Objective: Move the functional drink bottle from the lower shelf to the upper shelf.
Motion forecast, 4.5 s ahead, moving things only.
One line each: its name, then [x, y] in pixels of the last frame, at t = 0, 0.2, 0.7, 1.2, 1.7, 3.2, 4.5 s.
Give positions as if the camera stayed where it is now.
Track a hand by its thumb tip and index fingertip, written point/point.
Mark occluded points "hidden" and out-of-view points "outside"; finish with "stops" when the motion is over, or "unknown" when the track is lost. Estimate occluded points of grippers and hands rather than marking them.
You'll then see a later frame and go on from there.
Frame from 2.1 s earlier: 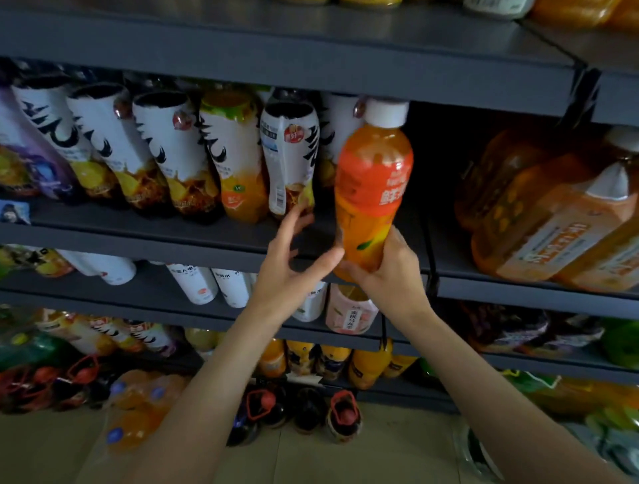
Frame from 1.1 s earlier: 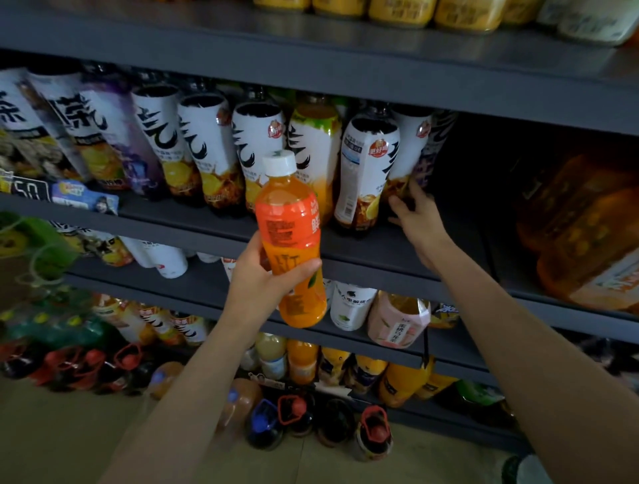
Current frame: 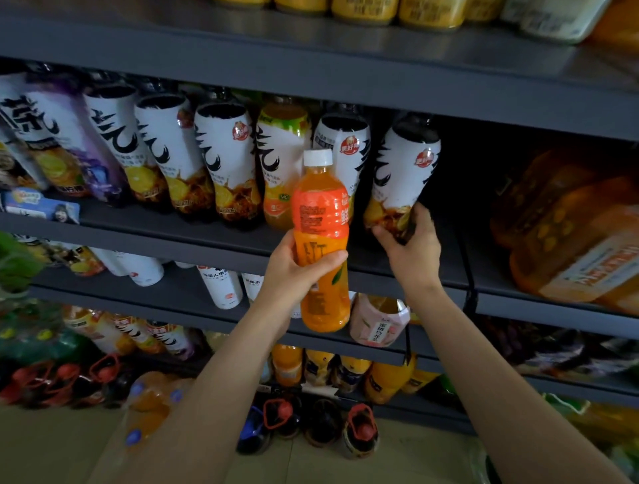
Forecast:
orange juice bottle with white cap: [321, 242] [332, 246] [333, 235] hidden outside outside hidden
white-label lemon iced tea bottle: [402, 177] [397, 177] [390, 197] stops
left hand: [344, 252]/[329, 230] [355, 253]/[338, 230] [369, 266]/[342, 210] unknown
right hand: [377, 224]/[408, 197] [373, 222]/[404, 195] [421, 259]/[421, 227] unknown

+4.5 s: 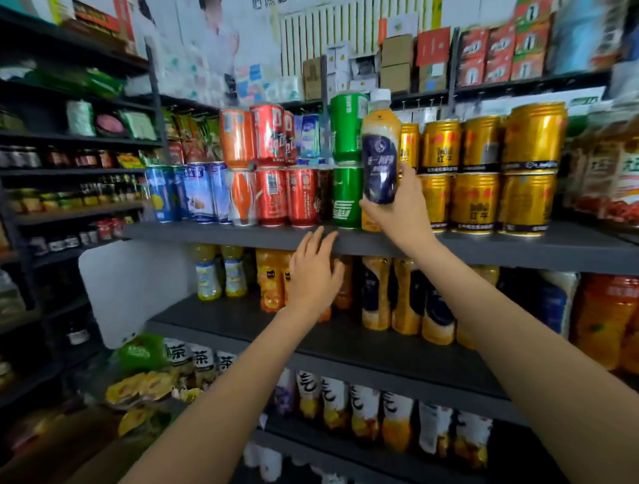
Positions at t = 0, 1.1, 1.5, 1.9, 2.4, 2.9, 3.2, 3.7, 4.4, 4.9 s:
milk tea bottle with navy label: [380, 160] [521, 322] [520, 311] [514, 310] [497, 306] [500, 305] stops
milk tea bottle with navy label: [438, 304] [438, 304] [438, 304] [438, 304] [425, 302] [429, 298] [427, 299] [424, 297] stops
milk tea bottle with navy label: [477, 304] [477, 304] [477, 304] [477, 304] [477, 304] [477, 304] [462, 302] stops
left hand: [335, 258]/[334, 226] [393, 336]/[397, 304] [405, 335]/[408, 301] [400, 339]/[405, 305] [412, 342]/[415, 305] [425, 335]/[433, 304] [415, 338]/[430, 318] [399, 341]/[412, 318] [344, 338]/[346, 309] [423, 378]/[431, 353]
right hand: [358, 201]/[396, 161] [490, 347]/[525, 326] [504, 326]/[537, 321] [497, 321]/[531, 314] [484, 318]/[515, 312] [473, 321]/[517, 297] [449, 333]/[460, 321] [428, 330]/[433, 323] [406, 334]/[410, 320] [574, 404]/[592, 376]

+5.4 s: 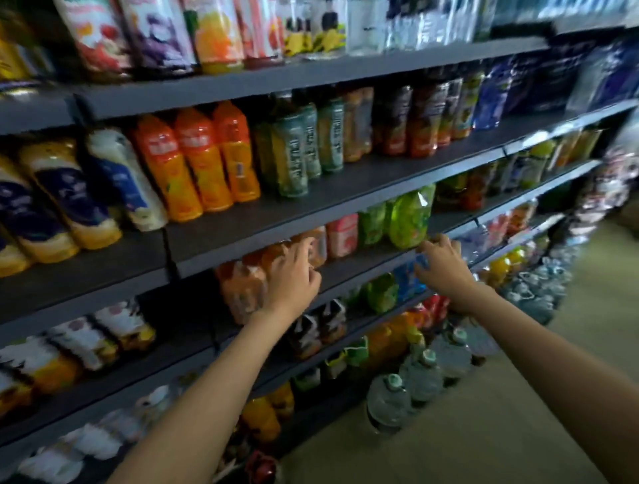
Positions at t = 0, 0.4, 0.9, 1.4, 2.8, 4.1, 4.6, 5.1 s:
purple-label iced tea bottle: [477, 187] [477, 187] [477, 187] [478, 187] [456, 110] [436, 117] [435, 114] [442, 109]
purple-label iced tea bottle: [426, 118] [426, 118] [426, 118] [426, 118] [430, 117] [408, 121] stops
purple-label iced tea bottle: [448, 110] [448, 110] [448, 110] [448, 110] [448, 110] [448, 110] [448, 110] [429, 117]
left hand: [314, 266]/[311, 234] [432, 223]/[434, 193] [483, 209]/[480, 202] [480, 202]/[472, 191] [438, 137]/[413, 132] [413, 143]/[393, 137] [417, 140]/[395, 133] [414, 140]/[395, 132]
right hand: [414, 267]/[420, 251] [490, 240]/[503, 224] [508, 204]/[520, 199] [473, 185]/[477, 182] [454, 113]/[460, 102] [441, 137]/[443, 129] [438, 137]/[443, 126] [427, 135]/[449, 110]

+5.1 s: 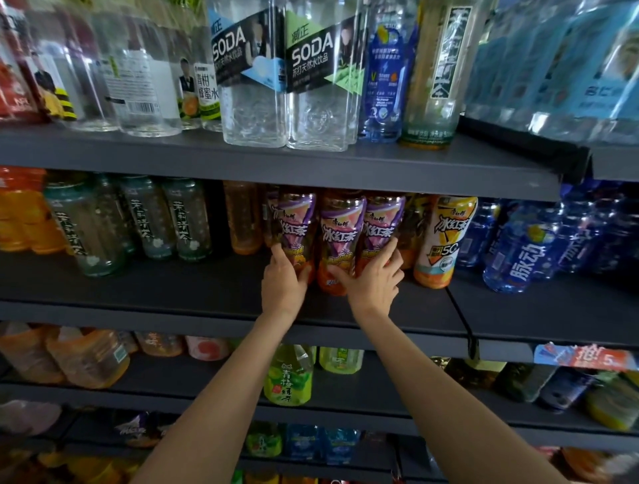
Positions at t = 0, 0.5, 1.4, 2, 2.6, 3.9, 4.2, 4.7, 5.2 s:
yellow and white label iced tea bottle: [444, 239] [444, 239] [444, 239] [444, 239] [444, 239] [449, 240] [477, 248] [527, 254] [470, 243]
left hand: [307, 264]/[282, 242] [297, 275]/[266, 251] [295, 279]/[276, 232] [295, 286]/[287, 243] [299, 276]/[282, 245] [380, 298]/[383, 270] [414, 292]/[419, 267] [432, 271]/[429, 238] [420, 282]/[418, 242]
right hand: [327, 265]/[397, 239] [339, 263]/[396, 237] [296, 258]/[319, 246] [290, 261]/[312, 243] [318, 273]/[350, 255] [429, 265]/[453, 265] [462, 279]/[487, 270] [489, 288]/[506, 283] [443, 267]/[463, 260]

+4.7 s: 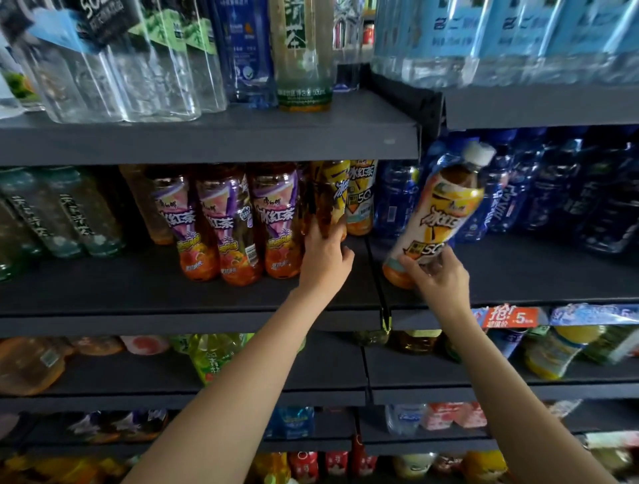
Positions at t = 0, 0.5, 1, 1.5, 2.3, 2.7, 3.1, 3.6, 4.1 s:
yellow and white label iced tea bottle: [435, 218] [385, 211] [403, 218] [362, 208] [367, 203] stops
left hand: [347, 245]/[344, 210] [342, 257]/[339, 214] [335, 260]/[339, 215] [333, 259]/[335, 216] [299, 283]/[304, 251] [351, 277]/[359, 247] [459, 261]/[460, 233] [621, 272]/[619, 236] [589, 304]/[580, 265]
right hand: [401, 256]/[421, 250] [359, 239]/[382, 230] [382, 258]/[403, 233] [345, 232]/[368, 227] [359, 251]/[386, 233] [433, 243]/[463, 227] [552, 240]/[573, 212] outside outside

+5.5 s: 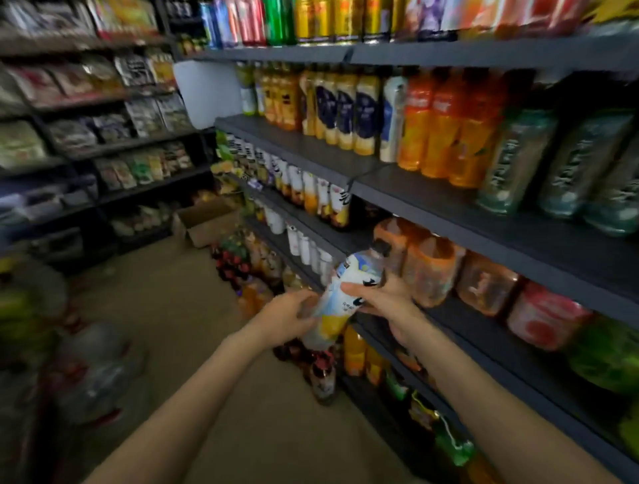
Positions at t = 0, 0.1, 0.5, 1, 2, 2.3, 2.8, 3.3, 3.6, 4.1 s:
white and pale blue sparkling water bottle: [344, 296] [326, 261] [336, 219] [329, 208] [343, 209] [343, 209] hidden hidden hidden hidden
left hand: [322, 319]/[318, 296] [291, 275]/[293, 267] [286, 228]/[292, 221] [322, 227]/[332, 212] [305, 238]/[317, 225] [346, 283]/[363, 281] outside outside outside unknown
right hand: [338, 285]/[354, 270] [315, 259]/[338, 238] [326, 219]/[351, 212] [320, 211]/[344, 206] [329, 241]/[346, 240] [389, 317]/[411, 318] unknown

